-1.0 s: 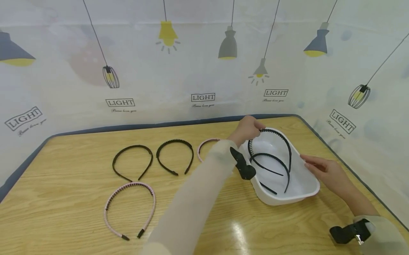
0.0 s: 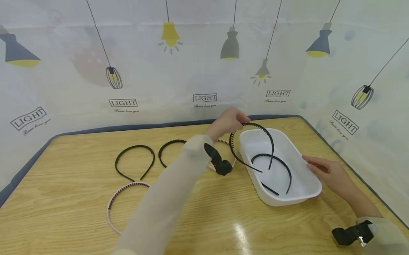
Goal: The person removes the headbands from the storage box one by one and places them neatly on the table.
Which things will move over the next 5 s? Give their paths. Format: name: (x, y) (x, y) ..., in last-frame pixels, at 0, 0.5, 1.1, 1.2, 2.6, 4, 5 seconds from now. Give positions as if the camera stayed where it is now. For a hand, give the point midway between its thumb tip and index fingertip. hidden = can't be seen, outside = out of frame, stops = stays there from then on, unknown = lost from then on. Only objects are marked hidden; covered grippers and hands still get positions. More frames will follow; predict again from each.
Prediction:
black toothed headband: (252, 144) (237, 147) (221, 156) (218, 158) (186, 183) (184, 200) (184, 201)
left hand: (244, 125) (231, 127) (218, 135) (215, 137) (187, 158) (184, 174) (184, 175)

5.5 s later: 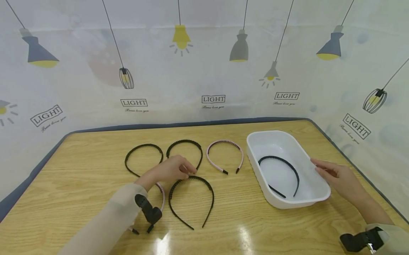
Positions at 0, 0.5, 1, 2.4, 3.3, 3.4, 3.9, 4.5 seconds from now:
left hand: (193, 172) (207, 165) (226, 162) (269, 158) (280, 158) (281, 157) (282, 155) (283, 155)

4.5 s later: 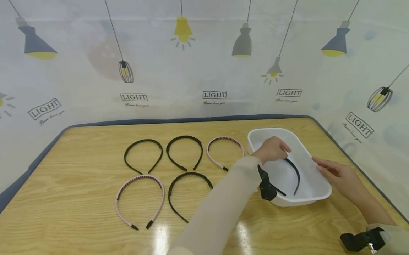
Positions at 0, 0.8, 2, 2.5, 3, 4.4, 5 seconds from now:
black toothed headband with side decoration: (279, 173) (279, 173) (280, 173) (281, 174) (284, 176) (272, 152) (256, 148)
left hand: (284, 153) (282, 152) (273, 152) (276, 152) (277, 152) (264, 131) (250, 128)

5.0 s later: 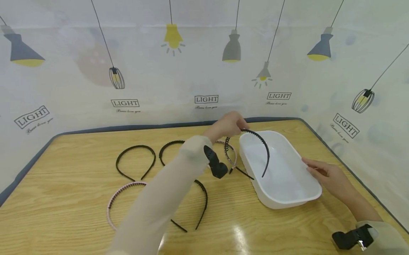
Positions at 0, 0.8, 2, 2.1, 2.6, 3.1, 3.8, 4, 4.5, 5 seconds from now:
black toothed headband with side decoration: (247, 151) (226, 158) (226, 182) (226, 184) (229, 191) (230, 195) (233, 196) stops
left hand: (242, 131) (223, 136) (224, 159) (224, 160) (225, 165) (225, 169) (228, 170) stops

